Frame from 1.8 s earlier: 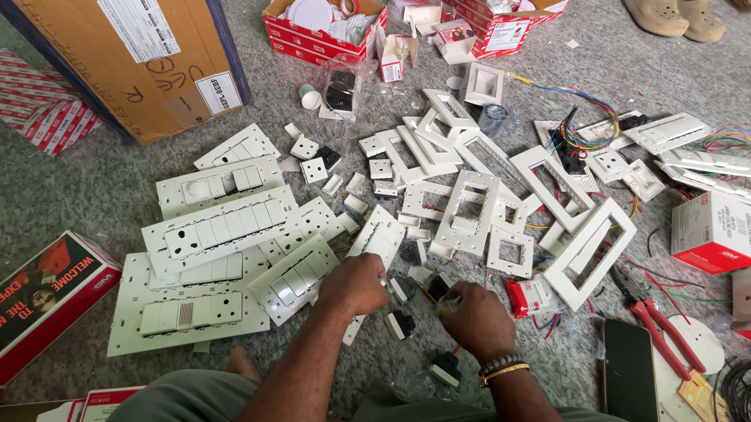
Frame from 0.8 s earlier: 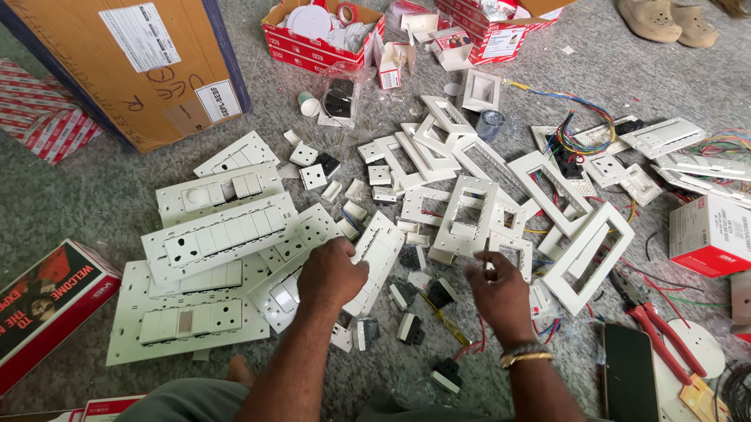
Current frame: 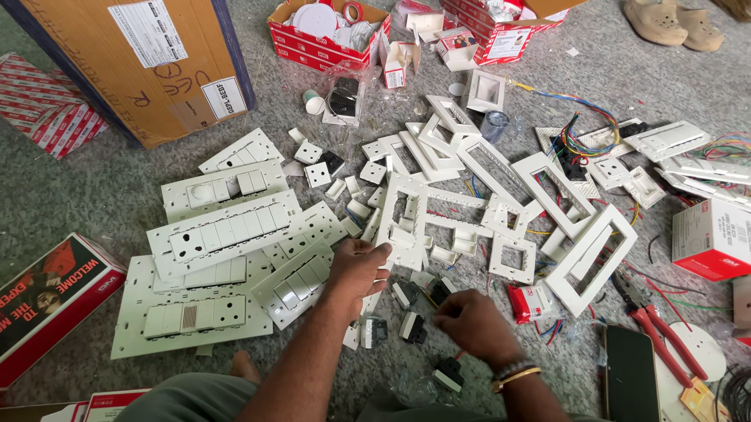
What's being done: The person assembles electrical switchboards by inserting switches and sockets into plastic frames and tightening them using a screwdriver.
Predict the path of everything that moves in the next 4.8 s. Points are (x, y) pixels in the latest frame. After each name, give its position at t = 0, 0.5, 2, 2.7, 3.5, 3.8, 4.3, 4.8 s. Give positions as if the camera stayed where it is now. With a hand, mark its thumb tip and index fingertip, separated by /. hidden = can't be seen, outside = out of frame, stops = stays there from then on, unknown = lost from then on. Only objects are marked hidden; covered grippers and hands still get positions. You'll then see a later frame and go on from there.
long white mounting plate: (402, 222) (414, 228) (452, 241) (402, 266) (396, 284) (400, 296) stops
white and black switch module: (412, 327) (428, 307) (482, 288) (460, 298) (469, 266) (455, 261) (436, 262) (438, 263)
left hand: (388, 247)/(375, 246) (392, 265)/(383, 254) (424, 264)/(421, 231) (388, 229)/(389, 238) (393, 247)/(392, 256) (399, 253)/(400, 257) (406, 260)/(406, 265) (417, 245)/(409, 257)
right hand: (436, 318)/(441, 318) (422, 330)/(425, 307) (477, 257)/(471, 262) (449, 272)/(440, 276) (459, 278)/(457, 260) (444, 276)/(447, 259) (429, 279)/(443, 258) (427, 281)/(443, 262)

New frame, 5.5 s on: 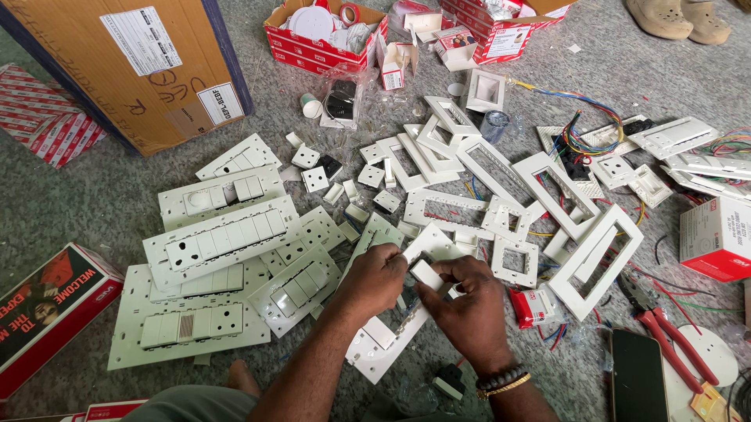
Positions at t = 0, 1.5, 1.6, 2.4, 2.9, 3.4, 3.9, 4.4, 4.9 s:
long white mounting plate: (402, 305) (408, 296) (409, 296) (416, 294) (415, 288) (408, 296) (410, 293) (374, 273) (372, 273)
white and black switch module: (448, 381) (448, 381) (448, 381) (448, 381) (448, 381) (448, 381) (448, 381) (424, 373) (402, 365)
left hand: (400, 260)/(397, 279) (422, 262)/(409, 253) (429, 272)/(406, 249) (441, 286)/(418, 256) (436, 279)/(420, 266) (418, 256)/(412, 267) (430, 270)/(404, 263) (381, 240)/(358, 238) (376, 243)/(359, 237)
right hand: (421, 290)/(434, 272) (437, 281)/(456, 250) (436, 283)/(454, 253) (432, 290)/(458, 255) (432, 291)/(448, 259) (450, 279)/(452, 281) (450, 279)/(445, 274) (435, 393)/(437, 362) (405, 358)/(411, 333)

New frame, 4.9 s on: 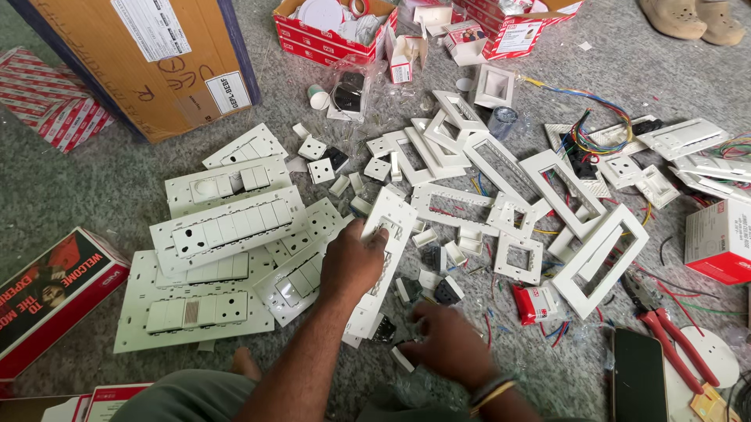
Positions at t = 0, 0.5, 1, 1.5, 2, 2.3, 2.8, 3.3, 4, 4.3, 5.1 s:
long white mounting plate: (378, 265) (380, 269) (383, 269) (390, 279) (398, 295) (401, 297) (408, 292) (414, 282) (411, 285) (414, 287) (413, 291)
white and black switch module: hidden hidden hidden (406, 262) (419, 273) (420, 276) hidden hidden hidden hidden (429, 266)
white and black switch module: (448, 291) (446, 291) (443, 291) (451, 257) (441, 261) (434, 263) (426, 266) (426, 263) (426, 258) (426, 262) (437, 255)
left hand: (383, 234)/(366, 229) (386, 236)/(363, 226) (389, 239)/(368, 231) (400, 245)/(383, 243) (402, 259)/(401, 256) (404, 263)/(410, 267) (433, 275)/(409, 259) (431, 292)/(414, 266) (454, 281)/(412, 242) (460, 286)/(419, 237) (425, 247)/(419, 258)
right hand: (409, 349)/(415, 325) (428, 314)/(427, 302) (444, 301)/(456, 288) (456, 273)/(453, 248) (441, 276)/(449, 253) (432, 278)/(442, 262) (442, 274)/(443, 260) (435, 276)/(447, 272) (444, 273)/(444, 260) stops

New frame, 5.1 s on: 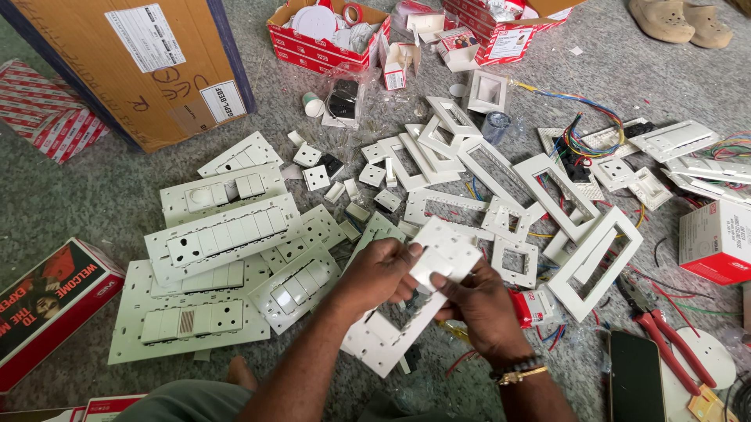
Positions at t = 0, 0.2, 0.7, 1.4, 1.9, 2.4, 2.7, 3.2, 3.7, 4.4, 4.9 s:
long white mounting plate: (410, 295) (419, 287) (385, 267) (399, 289) (405, 291) (412, 285) (416, 284) (354, 241) (364, 274) (357, 278) (387, 305)
white and black switch module: (425, 270) (436, 270) (397, 244) hidden hidden (429, 261) (431, 262) hidden hidden hidden hidden
white and black switch module: (433, 259) (444, 258) (402, 231) (417, 242) (429, 250) (436, 249) (439, 250) hidden hidden hidden hidden
white and black switch module: (407, 359) (407, 359) (414, 325) (425, 272) (418, 274) (420, 273) (424, 274) hidden hidden hidden hidden
white and grey switch module: hidden hidden hidden hidden hidden hidden hidden (403, 295) (403, 295) (404, 296) (439, 271)
white and grey switch module: hidden hidden hidden hidden hidden hidden hidden (376, 333) (389, 348) (405, 364) (405, 364)
left hand: (421, 251)/(415, 262) (419, 258)/(420, 245) (375, 241)/(378, 257) (393, 256)/(395, 272) (397, 257)/(401, 269) (421, 268)/(398, 266) (425, 271)/(400, 267) (366, 219)/(356, 224) (365, 239)/(351, 249) (359, 241)/(344, 247) (416, 259)/(404, 249)
right hand: (435, 278)/(440, 264) (448, 273)/(447, 263) (399, 364)/(408, 340) (422, 289)/(424, 266) (414, 292)/(425, 269) (433, 277)/(437, 279) (430, 284)/(434, 275) (435, 290)/(438, 278) (384, 365)/(392, 334) (410, 310)/(410, 277) (420, 290)/(437, 261)

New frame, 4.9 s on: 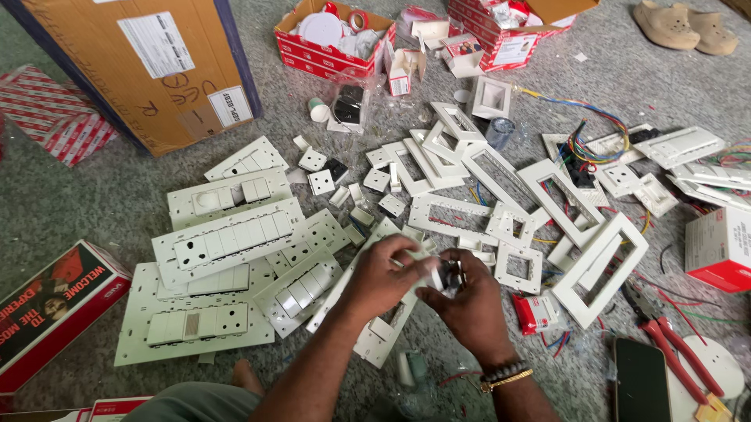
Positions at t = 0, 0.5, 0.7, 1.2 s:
white and grey switch module: (444, 275) (406, 247) (410, 246) (414, 246)
yellow screwdriver: hidden (465, 316) (455, 268) (434, 291)
left hand: (421, 264)/(409, 254) (407, 258)/(407, 233) (411, 260)/(410, 230) (416, 261)/(415, 229)
right hand: (424, 294)/(442, 265) (450, 293)/(444, 281) (451, 278)/(444, 269) (436, 297)/(432, 285)

